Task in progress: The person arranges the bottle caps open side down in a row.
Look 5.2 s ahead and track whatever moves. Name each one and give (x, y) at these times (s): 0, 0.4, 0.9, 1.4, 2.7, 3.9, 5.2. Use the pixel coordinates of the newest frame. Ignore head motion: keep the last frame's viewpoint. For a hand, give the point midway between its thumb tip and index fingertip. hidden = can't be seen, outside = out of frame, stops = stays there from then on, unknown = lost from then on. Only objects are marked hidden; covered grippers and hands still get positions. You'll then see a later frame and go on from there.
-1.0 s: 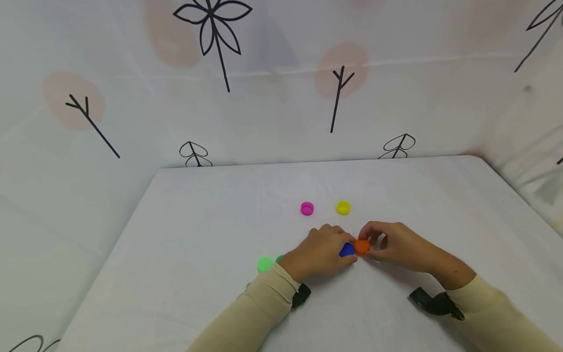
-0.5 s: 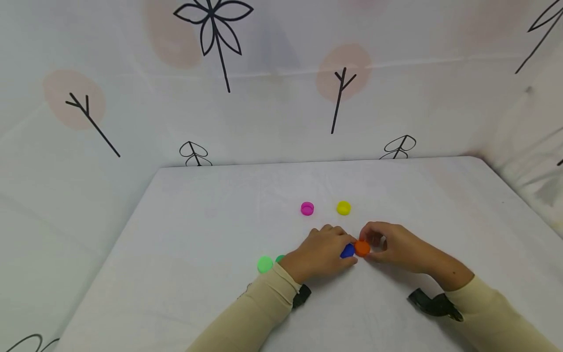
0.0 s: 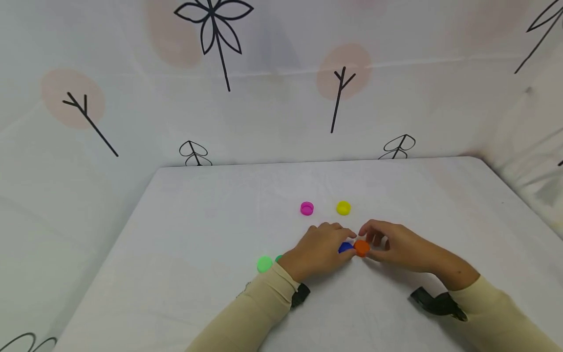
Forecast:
magenta bottle cap: (307, 208) (307, 208) (307, 208) (307, 208) (316, 211) (333, 213) (363, 235)
left hand: (364, 245) (344, 212) (319, 202) (317, 212) (325, 210) (341, 216) (368, 239)
right hand: (370, 247) (363, 227) (336, 212) (323, 211) (325, 216) (341, 215) (372, 239)

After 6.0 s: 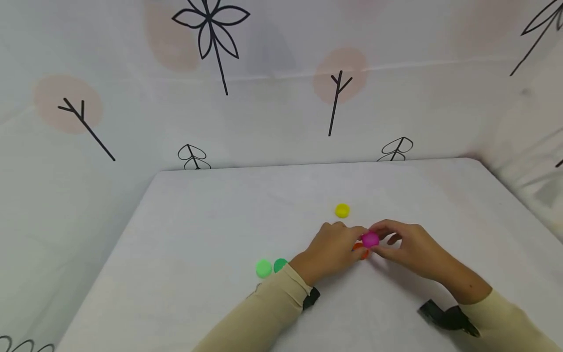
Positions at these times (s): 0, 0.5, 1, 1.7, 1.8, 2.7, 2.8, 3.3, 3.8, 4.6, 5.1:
magenta bottle cap: (370, 240) (375, 242) (377, 247) stops
left hand: (376, 244) (380, 246) (382, 254) (383, 255) (383, 255) (356, 209) (351, 208) (335, 204) (333, 205) (341, 217) (344, 220)
right hand: (378, 244) (384, 246) (383, 251) (383, 252) (383, 252) (366, 226) (362, 222) (347, 208) (341, 202) (345, 216) (341, 219)

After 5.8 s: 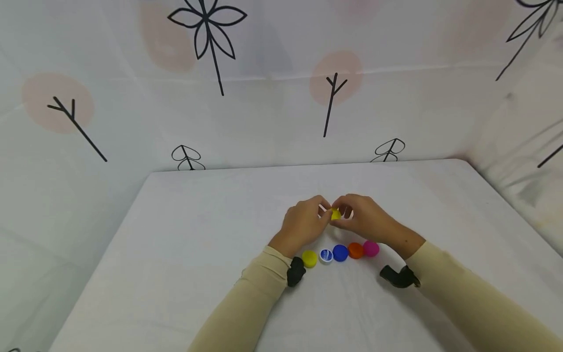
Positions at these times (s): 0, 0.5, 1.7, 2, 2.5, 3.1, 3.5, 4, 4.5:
yellow bottle cap: (336, 214) (341, 214) (344, 219) (344, 218) (344, 218) (343, 219) (344, 218) (351, 213) (368, 217)
left hand: (339, 212) (345, 211) (356, 215) (356, 215) (357, 217) (358, 221) (357, 221) (361, 214) (374, 220)
right hand: (339, 220) (345, 219) (356, 214) (356, 214) (356, 215) (354, 217) (355, 217) (360, 214) (379, 222)

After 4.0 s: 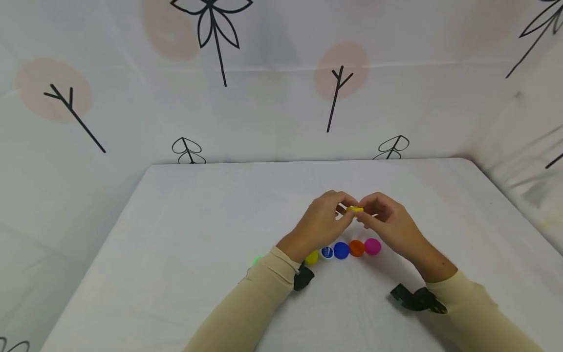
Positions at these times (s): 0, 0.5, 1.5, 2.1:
yellow bottle cap: (355, 209) (373, 214) (394, 240) (390, 242)
left hand: (365, 211) (379, 217) (399, 244) (390, 248)
right hand: (364, 211) (383, 219) (406, 247) (400, 249)

